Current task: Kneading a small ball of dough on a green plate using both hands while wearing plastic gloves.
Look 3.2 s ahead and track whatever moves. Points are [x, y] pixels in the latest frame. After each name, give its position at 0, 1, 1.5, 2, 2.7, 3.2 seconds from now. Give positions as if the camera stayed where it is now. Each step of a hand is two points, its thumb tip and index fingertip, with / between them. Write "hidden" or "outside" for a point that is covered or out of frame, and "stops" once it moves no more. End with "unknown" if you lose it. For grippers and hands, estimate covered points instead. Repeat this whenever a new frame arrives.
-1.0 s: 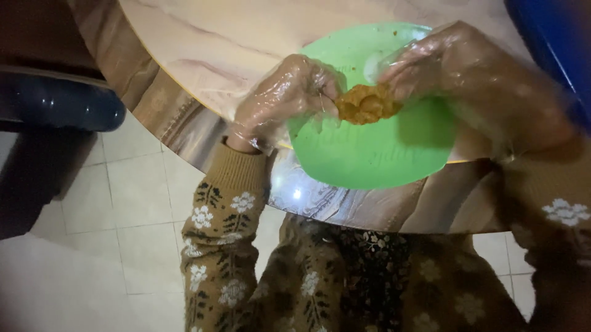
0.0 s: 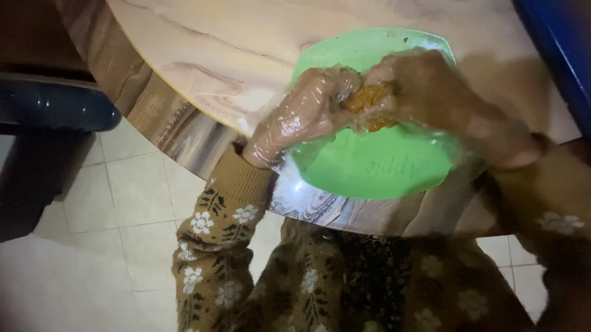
small brown dough ball: [371, 104] [365, 110] [350, 111] [357, 107] [360, 109] [353, 108]
left hand: [360, 113]/[353, 110] [349, 126]/[345, 111] [342, 130]/[343, 109] [340, 132]/[341, 111] [344, 118]/[342, 110] [348, 125]/[344, 112]
right hand: [368, 111]/[370, 102] [370, 133]/[358, 84] [366, 114]/[361, 113] [370, 101]/[360, 91] [390, 118]/[363, 122] [407, 127]/[371, 88]

